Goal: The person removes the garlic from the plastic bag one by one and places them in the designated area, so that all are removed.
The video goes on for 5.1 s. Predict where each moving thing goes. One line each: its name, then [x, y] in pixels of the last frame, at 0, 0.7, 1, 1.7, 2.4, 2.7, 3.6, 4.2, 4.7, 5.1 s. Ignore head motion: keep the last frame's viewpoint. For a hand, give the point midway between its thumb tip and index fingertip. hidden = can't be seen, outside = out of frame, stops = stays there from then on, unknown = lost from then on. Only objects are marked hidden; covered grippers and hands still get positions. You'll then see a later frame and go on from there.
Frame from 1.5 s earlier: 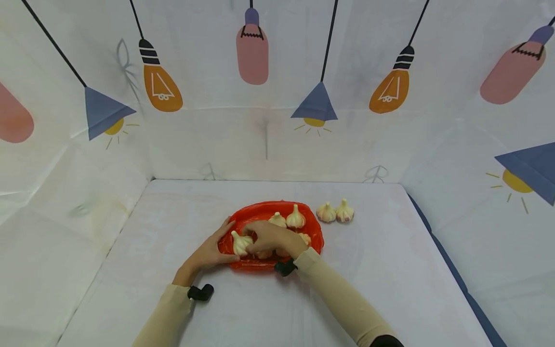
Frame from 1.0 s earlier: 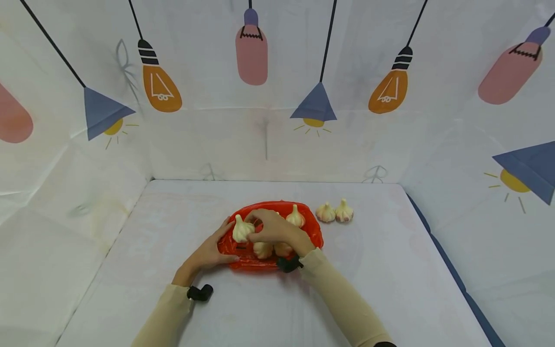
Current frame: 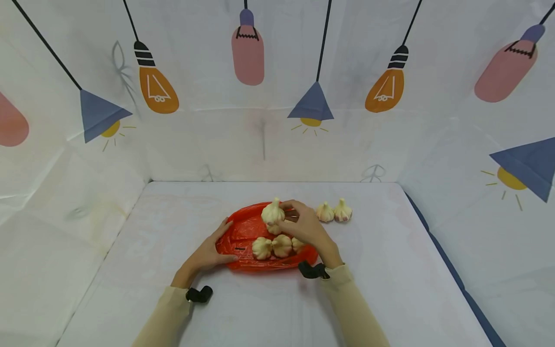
white garlic bulb: [272, 213] [310, 202] [323, 205] [350, 207] [365, 212] stops
right hand: [277, 218] [316, 208] [329, 210] [358, 212] [372, 216] [372, 218] [370, 214] [371, 214] [374, 215] [360, 215]

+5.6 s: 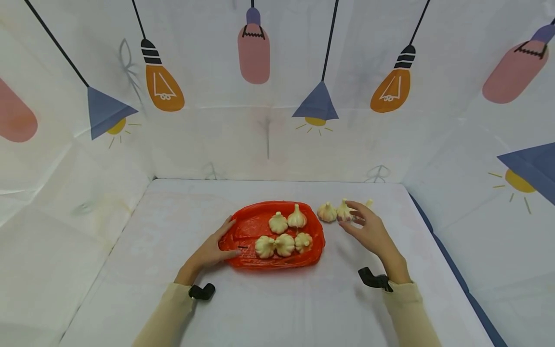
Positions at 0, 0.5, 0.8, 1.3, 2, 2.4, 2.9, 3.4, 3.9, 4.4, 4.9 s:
white garlic bulb: [265, 247] [265, 247] [265, 247] [265, 247] [265, 247] [265, 247] [257, 244] [251, 245] [247, 246] stops
right hand: [345, 215] [314, 222] [297, 226] [278, 231] [267, 241] [266, 244] [258, 241] [252, 246] [251, 247] [249, 247] [246, 250]

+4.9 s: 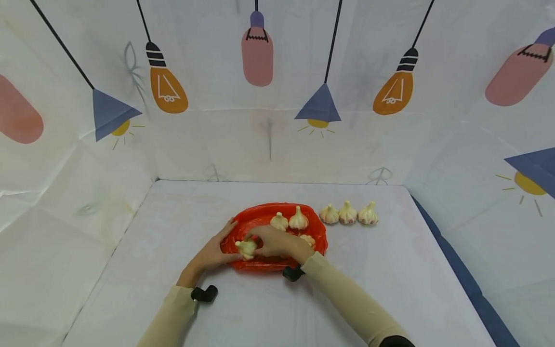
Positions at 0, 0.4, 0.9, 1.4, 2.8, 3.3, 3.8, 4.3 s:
white garlic bulb: [246, 249] [248, 247] [250, 238] [265, 226] [347, 201] [369, 204] [384, 211] [388, 215]
right hand: [248, 252] [250, 250] [252, 241] [270, 229] [355, 207] [379, 209] [391, 216] [395, 220]

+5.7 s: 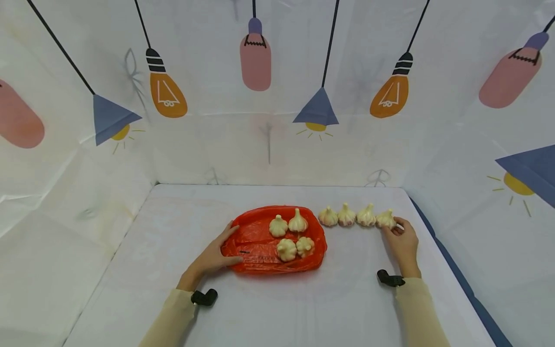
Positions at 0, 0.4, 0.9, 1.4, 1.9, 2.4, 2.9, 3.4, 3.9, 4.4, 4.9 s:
right hand: [394, 224] [394, 224] [396, 221] [387, 212] [357, 208] [324, 218] [298, 223] [284, 237] [283, 245] [277, 250] [278, 255]

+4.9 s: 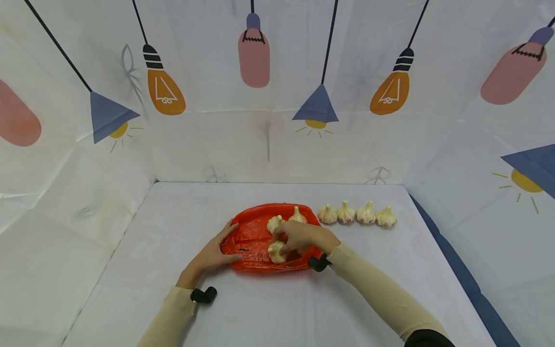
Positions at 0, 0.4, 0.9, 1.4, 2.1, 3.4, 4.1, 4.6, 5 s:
white garlic bulb: [277, 252] [276, 253] [276, 250] [278, 229] [306, 221] [334, 229] stops
right hand: [278, 253] [275, 255] [276, 252] [282, 232] [312, 222] [340, 232] [339, 235] stops

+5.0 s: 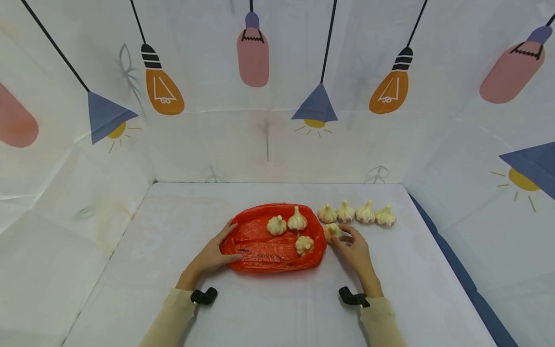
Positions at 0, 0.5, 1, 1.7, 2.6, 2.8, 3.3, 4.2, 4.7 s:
white garlic bulb: [277, 226] [277, 226] [277, 226] [277, 226] [277, 226] [277, 226] [277, 226] [263, 227] [260, 229]
right hand: [336, 234] [335, 234] [339, 232] [331, 214] [286, 211] [280, 215] [273, 216] [263, 227] [261, 231]

